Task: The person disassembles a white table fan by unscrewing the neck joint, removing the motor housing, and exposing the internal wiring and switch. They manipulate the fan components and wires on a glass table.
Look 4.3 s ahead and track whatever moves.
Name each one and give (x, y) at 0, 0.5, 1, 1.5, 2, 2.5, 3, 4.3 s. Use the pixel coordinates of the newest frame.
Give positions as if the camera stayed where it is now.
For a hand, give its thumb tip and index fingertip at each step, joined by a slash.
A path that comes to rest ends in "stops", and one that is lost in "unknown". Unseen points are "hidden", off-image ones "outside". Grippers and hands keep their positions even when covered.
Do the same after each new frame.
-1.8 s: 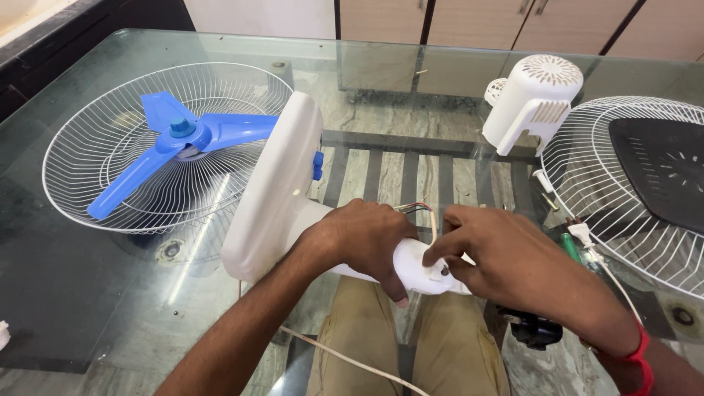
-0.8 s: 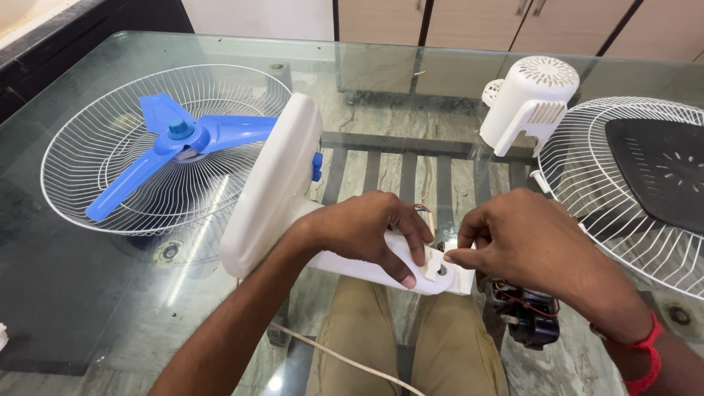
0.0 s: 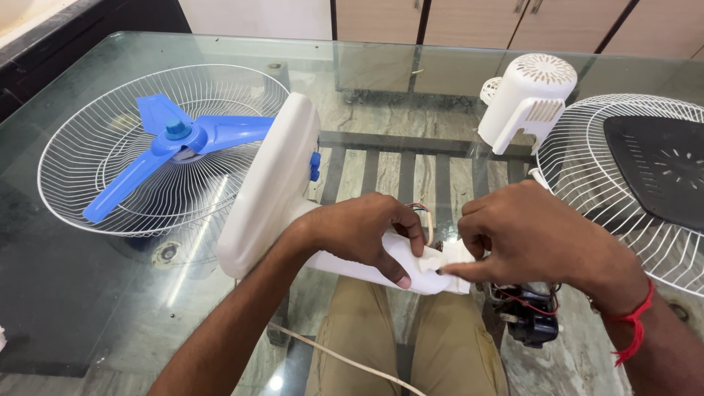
left hand: (400, 289)/(414, 255) (399, 294)/(435, 251) (398, 290)/(412, 254) (402, 295)/(438, 254) (398, 292)/(415, 262) (400, 291)/(430, 251) (398, 290)/(421, 250) (398, 291)/(423, 241)
right hand: (448, 277)/(484, 252) (424, 293)/(468, 258) (450, 270)/(485, 250) (428, 292)/(468, 261) (444, 266)/(480, 249) (438, 289)/(473, 264) (447, 274)/(479, 260) (436, 291)/(429, 265)

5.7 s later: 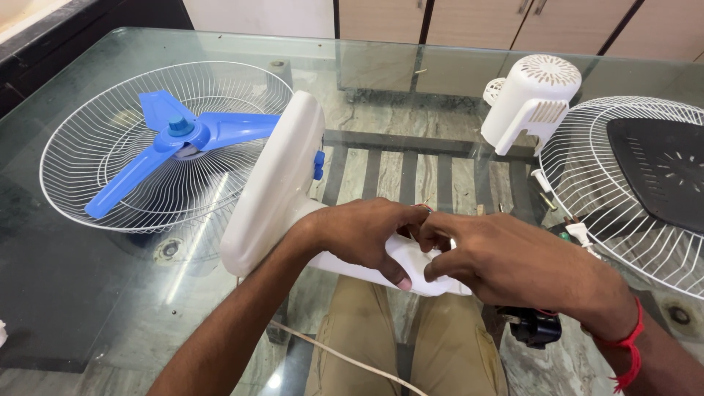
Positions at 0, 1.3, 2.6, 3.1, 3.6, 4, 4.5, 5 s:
small white wing screw: (435, 257) (531, 208) (542, 179) (536, 196) (516, 190) (525, 191) stops
fan motor with white neck bracket: (525, 317) (525, 317) (525, 317) (525, 317) (525, 317) (525, 317) (525, 317) (522, 287)
left hand: (402, 290)/(425, 240) (400, 292)/(425, 242) (396, 289)/(421, 245) (397, 290)/(424, 243) (397, 291)/(422, 245) (397, 291)/(423, 243) (401, 292)/(427, 245) (408, 309)/(413, 256)
right hand: (462, 282)/(429, 274) (535, 224)/(522, 200) (539, 193)/(546, 173) (536, 196)/(548, 192) (516, 191)/(533, 184) (523, 184)/(542, 174) (481, 287)/(484, 209) (459, 311)/(454, 243)

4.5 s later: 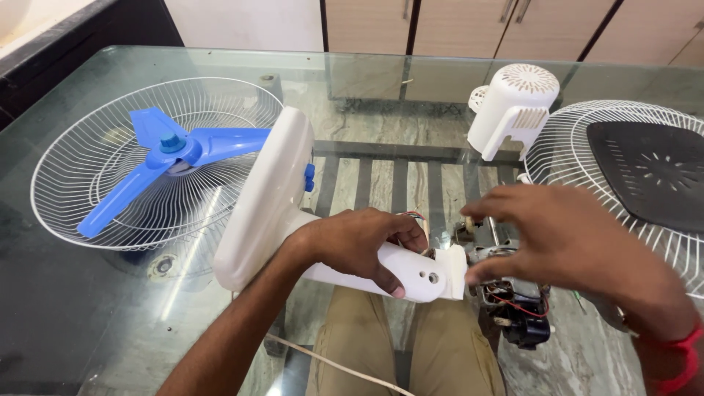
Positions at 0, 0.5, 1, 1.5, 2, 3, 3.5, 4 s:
white fan base with stand: (289, 224) (293, 223) (294, 229) (274, 231) (268, 235) (195, 241) (270, 204) (309, 190)
fan motor with white neck bracket: (507, 293) (505, 289) (502, 285) (506, 286) (515, 287) (523, 295) (518, 289) (517, 287)
left hand: (394, 298)/(419, 250) (402, 314)/(406, 261) (392, 309)/(384, 265) (380, 308)/(369, 265) (394, 322)/(385, 264) (387, 226)/(359, 184) (395, 180)/(366, 150) (411, 168)/(384, 141)
right hand: (472, 289)/(473, 213) (452, 314)/(446, 248) (458, 306)/(438, 248) (468, 303)/(456, 244) (487, 299)/(470, 244) (487, 300)/(468, 242) (481, 292)/(469, 241) (480, 293)/(470, 237)

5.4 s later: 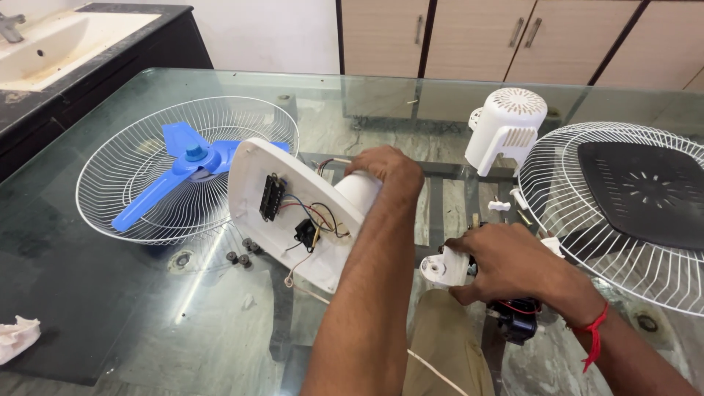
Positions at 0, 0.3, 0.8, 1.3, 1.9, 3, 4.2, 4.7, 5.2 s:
fan motor with white neck bracket: (494, 286) (496, 286) (496, 287) (498, 282) (496, 283) (519, 262) (529, 249) (516, 255) (516, 255)
left hand: (392, 177)/(372, 163) (390, 193)/(378, 171) (475, 197)/(462, 183) (455, 240)/(450, 237) (444, 318)/(442, 242) (473, 289)/(465, 243) (501, 265)/(468, 199) (500, 195)/(490, 197) (447, 171)/(433, 154)
right hand: (457, 300)/(450, 242) (458, 301)/(450, 244) (459, 298)/(476, 264) (519, 253)/(531, 210) (524, 245)/(521, 220) (551, 185)/(530, 188) (568, 165)/(559, 160) (564, 171)/(569, 173) (488, 215)/(493, 202)

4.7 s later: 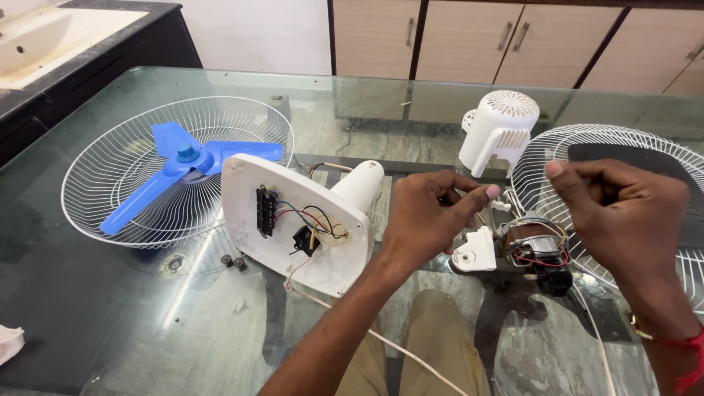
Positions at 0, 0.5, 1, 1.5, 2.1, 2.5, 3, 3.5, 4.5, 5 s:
white fan base with stand: (313, 216) (313, 216) (313, 216) (313, 216) (305, 218) (308, 216) (315, 235) (333, 231) (337, 220) (328, 223)
left hand: (494, 192)/(484, 194) (443, 168)/(428, 152) (318, 111)/(310, 106) (191, 139)/(191, 136) (221, 155)/(239, 175) (222, 148)/(231, 193) (266, 149)/(270, 175) (297, 150)/(281, 173) (272, 149)/(272, 165) (275, 137)/(274, 152)
right hand: (555, 167)/(560, 170) (482, 212)/(487, 199) (433, 180)/(441, 172) (369, 189)/(372, 179) (351, 210)/(353, 197) (351, 229)/(346, 199) (389, 219)/(385, 203) (380, 199)/(409, 181) (386, 187)/(390, 183) (392, 196)/(412, 177)

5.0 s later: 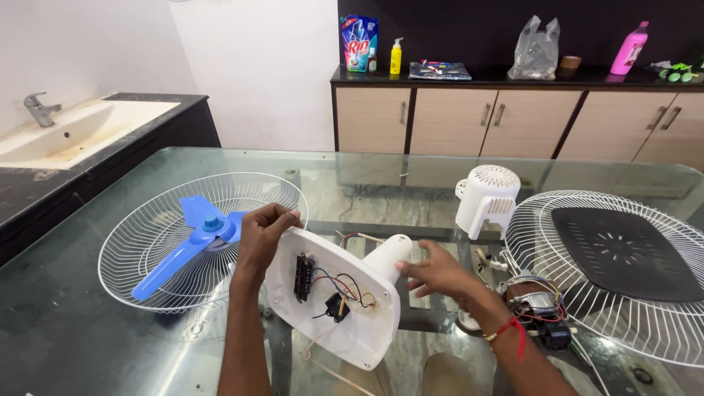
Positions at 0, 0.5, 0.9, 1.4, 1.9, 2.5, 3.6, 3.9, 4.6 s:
left hand: (296, 214)/(294, 226) (441, 219)/(418, 175) (461, 215)/(442, 201) (411, 197)/(467, 207) (557, 317)/(554, 237) (441, 234)/(418, 249) (276, 239)/(286, 236) (267, 227)/(292, 243) (329, 205)/(321, 226)
right hand: (397, 264)/(415, 246) (461, 207)/(431, 206) (498, 215)/(463, 201) (438, 251)/(421, 212) (500, 196)/(449, 186) (460, 213)/(484, 246) (366, 271)/(367, 255) (364, 281)/(371, 270) (378, 263)/(373, 251)

